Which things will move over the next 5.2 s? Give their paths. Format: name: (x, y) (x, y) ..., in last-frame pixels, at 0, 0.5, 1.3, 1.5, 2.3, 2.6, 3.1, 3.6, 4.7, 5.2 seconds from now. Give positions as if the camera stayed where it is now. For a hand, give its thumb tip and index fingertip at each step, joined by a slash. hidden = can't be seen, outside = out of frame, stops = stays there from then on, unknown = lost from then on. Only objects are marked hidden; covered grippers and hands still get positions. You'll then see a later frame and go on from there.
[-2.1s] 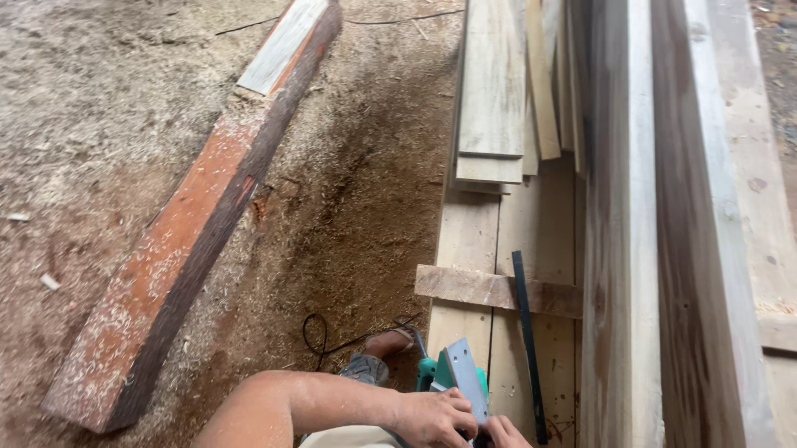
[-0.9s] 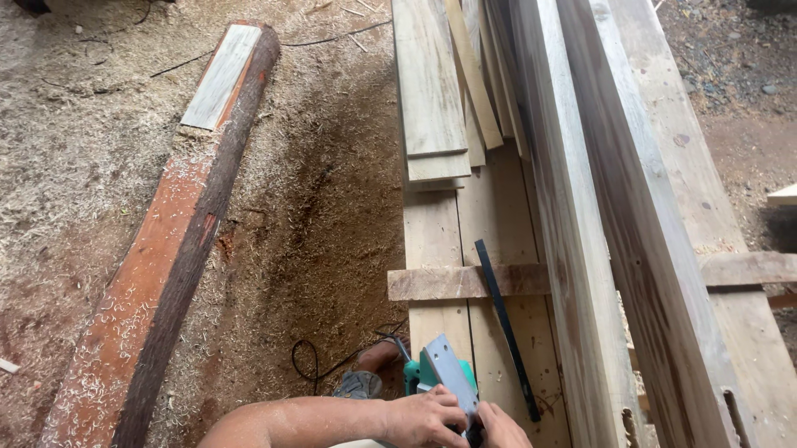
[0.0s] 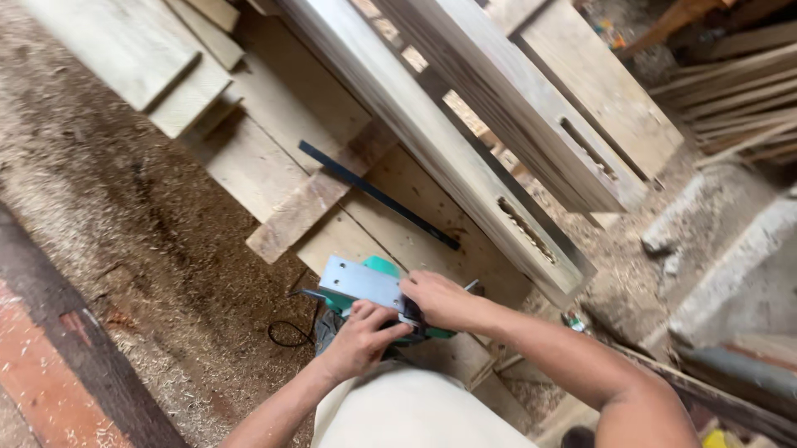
long black flat bar: (379, 195) (379, 195) (379, 195) (379, 195) (379, 195) (379, 195) (379, 195) (379, 195) (572, 251) (494, 273)
left hand: (388, 339)/(407, 328) (385, 339)/(408, 327) (376, 337)/(393, 320) (369, 335)/(384, 317) (310, 309)/(324, 322) (284, 339)/(288, 348) (304, 369)/(313, 362) (320, 354)/(329, 354) (362, 345)/(381, 328) (365, 337)/(377, 324)
right hand: (420, 306)/(407, 294) (410, 299)/(406, 294) (507, 323)/(506, 316) (483, 330)/(478, 326) (359, 345)/(350, 329) (441, 316)/(441, 305) (456, 308)/(458, 300) (471, 304)/(472, 298) (542, 297)/(527, 282) (489, 351)/(484, 354)

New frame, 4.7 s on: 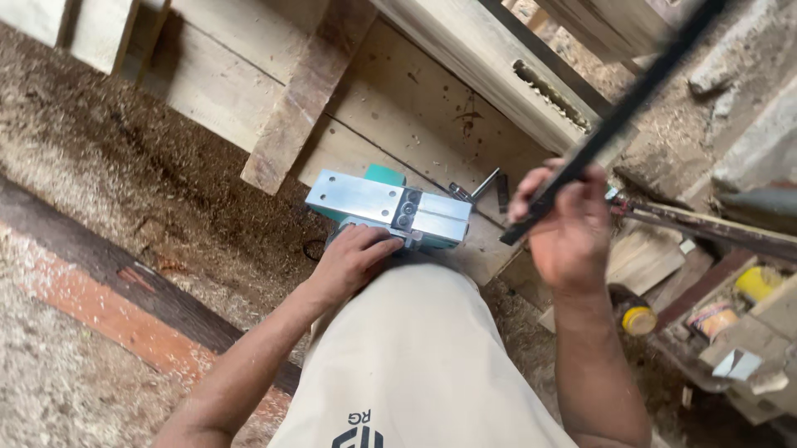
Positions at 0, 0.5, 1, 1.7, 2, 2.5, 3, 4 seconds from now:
long black flat bar: (616, 118) (517, 163) (473, 160) (442, 129) stops
left hand: (384, 261)/(400, 242) (385, 252)/(395, 237) (392, 252)/(414, 237) (396, 253)/(417, 237) (390, 258)/(408, 237) (390, 251)/(411, 236) stops
right hand: (576, 182)/(556, 167) (517, 243)/(512, 246) (495, 208)/(502, 198) (420, 193)/(425, 188) (421, 192)/(426, 191) (418, 193)/(426, 190) (419, 194)/(427, 186) (430, 192)/(424, 190)

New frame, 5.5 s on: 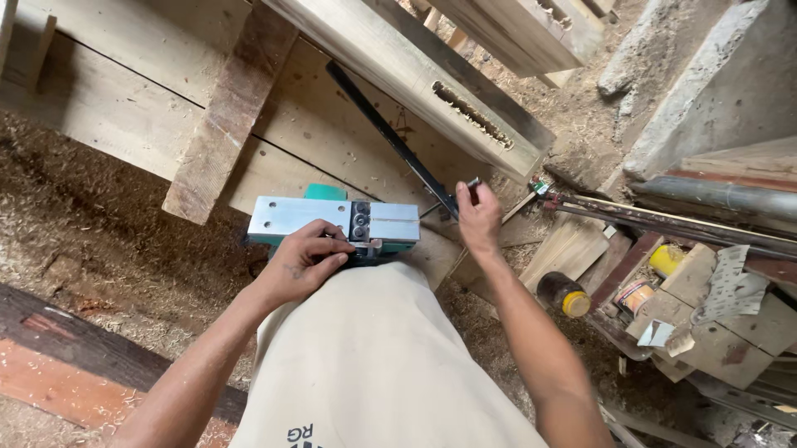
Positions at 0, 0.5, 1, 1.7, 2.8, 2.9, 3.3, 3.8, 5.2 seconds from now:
chrome T-handle wrench: (451, 198) (466, 189) (446, 212) (366, 221) (452, 222) (445, 227) (438, 235) (432, 226) (432, 220)
small chrome socket: hidden (457, 192) (418, 220) hidden (336, 202) (351, 205) hidden hidden hidden
right hand: (457, 177)/(460, 193) (472, 183)/(485, 180) (422, 187)/(431, 194) (363, 230)/(368, 236) (437, 228)/(435, 237) (431, 233)/(430, 242) (422, 239)/(423, 245) (419, 230)/(424, 224) (418, 224)/(422, 224)

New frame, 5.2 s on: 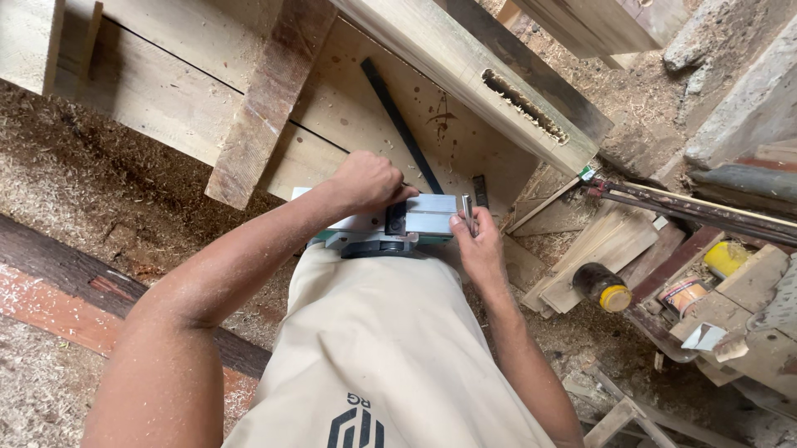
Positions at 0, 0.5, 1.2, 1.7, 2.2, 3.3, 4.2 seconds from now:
chrome T-handle wrench: (470, 215) (467, 214) (465, 209) (459, 208) stops
small chrome socket: hidden hidden hidden (374, 180) (384, 217) hidden hidden
left hand: (412, 197)/(384, 190) (408, 191)/(382, 185) (398, 195)/(394, 180) (380, 139)/(373, 161) (373, 220)/(383, 206) (373, 216)/(396, 218) (410, 213)/(378, 218)
right hand: (455, 219)/(458, 218) (454, 218)/(459, 218) (452, 214)/(459, 215) (445, 213)/(452, 203) stops

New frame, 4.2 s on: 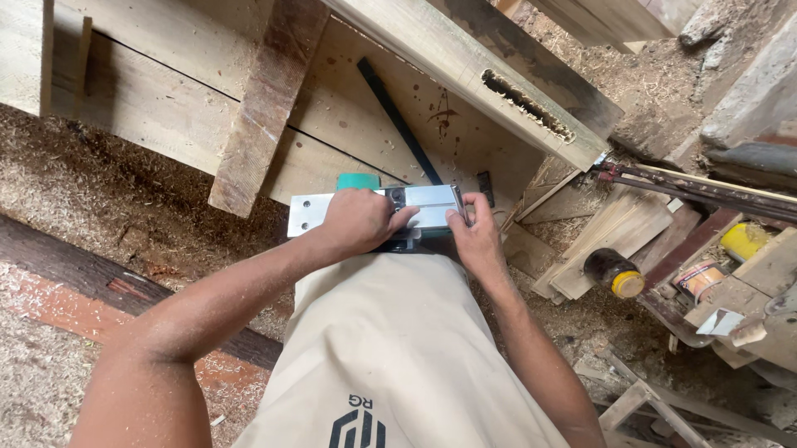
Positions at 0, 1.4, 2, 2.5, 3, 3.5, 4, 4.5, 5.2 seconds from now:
long black flat bar: (412, 142) (412, 142) (412, 142) (412, 142) (412, 142) (412, 142) (412, 142) (413, 142) (450, 170)
chrome T-handle wrench: (461, 205) (460, 206) (459, 204) (463, 202) (440, 289) (490, 258) (515, 207) (463, 221) (494, 254)
small chrome socket: hidden hidden hidden (328, 162) (405, 259) (436, 234) (468, 209) (500, 184) (500, 184)
left hand: (413, 216)/(381, 222) (393, 229)/(394, 208) (389, 230)/(394, 210) (331, 164)/(332, 163) (412, 273)/(415, 250) (428, 282)/(424, 266) (383, 261)/(388, 249) (387, 262)/(375, 256) (384, 263)/(373, 258)
right hand: (450, 212)/(457, 202) (449, 211)/(458, 201) (448, 210)/(456, 201) (450, 211)/(463, 198) (422, 293)/(424, 272) (480, 253)/(488, 247) (495, 179)/(514, 178) (457, 221)/(463, 204) (477, 248)/(483, 243)

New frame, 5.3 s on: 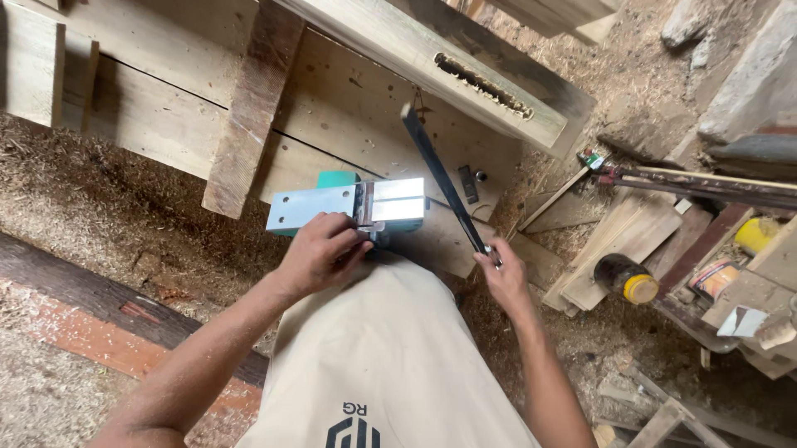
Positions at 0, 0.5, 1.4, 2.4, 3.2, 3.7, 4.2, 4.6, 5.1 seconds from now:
long black flat bar: (450, 185) (453, 221) (399, 168) (538, 196) (495, 166) (539, 204) (507, 179) (548, 93) (535, 112)
chrome T-handle wrench: (493, 256) (535, 277) (644, 292) (623, 222) (566, 258) (518, 248) (496, 275) (516, 259) (528, 252)
left hand: (371, 250)/(360, 245) (492, 259)/(503, 234) (451, 230)/(470, 216) (538, 233)/(560, 179) (505, 181)/(510, 153) (510, 285)/(533, 245) (504, 252)/(519, 203) (491, 140)/(487, 150) (493, 137)/(497, 138)
right hand: (477, 253)/(481, 249) (537, 277)/(534, 257) (621, 279)/(607, 262) (653, 180)/(628, 188) (551, 271)/(568, 236) (503, 285)/(553, 232) (495, 307)/(479, 282) (519, 296)/(505, 277) (528, 286)/(515, 268)

